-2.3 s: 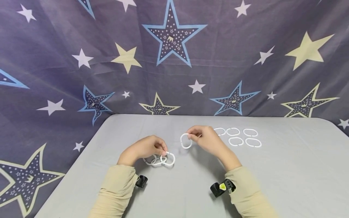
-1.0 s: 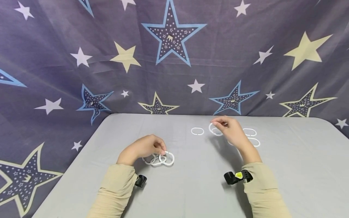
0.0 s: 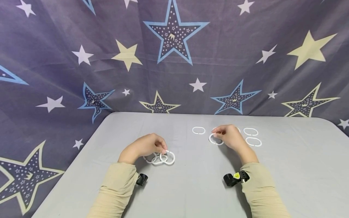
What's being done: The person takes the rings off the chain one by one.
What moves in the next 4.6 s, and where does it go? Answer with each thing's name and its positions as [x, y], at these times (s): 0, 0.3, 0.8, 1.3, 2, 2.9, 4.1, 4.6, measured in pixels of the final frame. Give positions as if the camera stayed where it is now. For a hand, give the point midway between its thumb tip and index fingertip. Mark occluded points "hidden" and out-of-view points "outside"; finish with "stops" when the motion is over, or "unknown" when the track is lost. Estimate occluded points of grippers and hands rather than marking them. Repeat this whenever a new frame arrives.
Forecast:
white plastic C-ring: [167, 157] [167, 157] [167, 158] [168, 157] [168, 156] [166, 154] [163, 150] [159, 149]
left hand: [162, 152] [162, 152] [162, 152] [162, 151] [162, 150] [160, 149] [156, 146] [154, 143]
right hand: [210, 134] [210, 136] [210, 136] [204, 132] [181, 142] [164, 158] [160, 157] [159, 155]

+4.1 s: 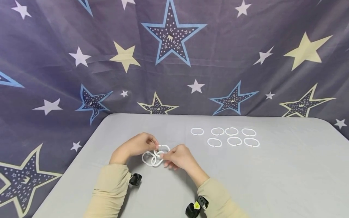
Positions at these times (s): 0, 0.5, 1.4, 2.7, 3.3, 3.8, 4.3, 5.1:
white plastic C-ring: [162, 151] [158, 151] [154, 153] [149, 156] [149, 157] [146, 155] [148, 147] [164, 137]
white plastic C-ring: [149, 159] [149, 159] [149, 159] [149, 159] [151, 159] [151, 160] [155, 168] [155, 168]
left hand: [155, 147] [152, 145] [150, 147] [150, 151] [149, 150] [147, 149] [147, 140] [157, 132]
right hand: [159, 159] [158, 156] [158, 153] [159, 151] [159, 151] [159, 152] [159, 154] [159, 156]

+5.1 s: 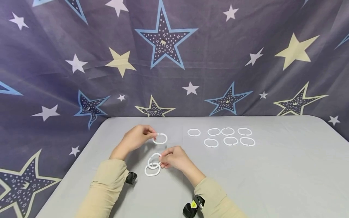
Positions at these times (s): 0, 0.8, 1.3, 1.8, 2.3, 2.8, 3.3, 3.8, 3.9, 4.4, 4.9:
white plastic C-ring: [160, 139] [173, 135] [185, 137] [190, 140] stops
left hand: [154, 135] [166, 131] [177, 134] [182, 137] [184, 136] [182, 132] [175, 123] [165, 129] [163, 131] [154, 134] [146, 145]

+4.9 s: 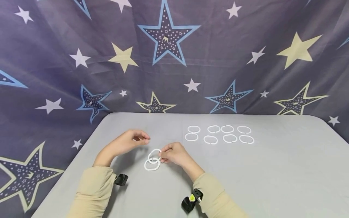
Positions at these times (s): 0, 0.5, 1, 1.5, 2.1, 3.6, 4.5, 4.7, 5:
left hand: [146, 140] [142, 151] [144, 160] [145, 161] [144, 161] [143, 159] [144, 157] stops

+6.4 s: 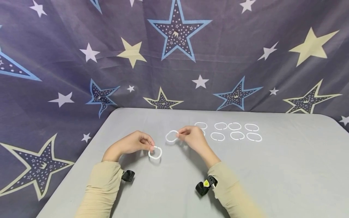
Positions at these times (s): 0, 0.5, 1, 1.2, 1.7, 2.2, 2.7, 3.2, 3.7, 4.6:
white plastic C-ring: [172, 136] [182, 123] [186, 122] [186, 123] stops
white plastic C-ring: [155, 153] [155, 152] [155, 152] [155, 152] [155, 152] [156, 152] [158, 151] [163, 148] [170, 141] [183, 135]
left hand: [150, 148] [151, 148] [150, 148] [150, 148] [150, 147] [151, 147] [153, 146] [157, 143] [163, 137] [176, 131]
right hand: [174, 134] [183, 123] [186, 120] [188, 122] [188, 123] [188, 122] [190, 124] [194, 131] [199, 134] [200, 134]

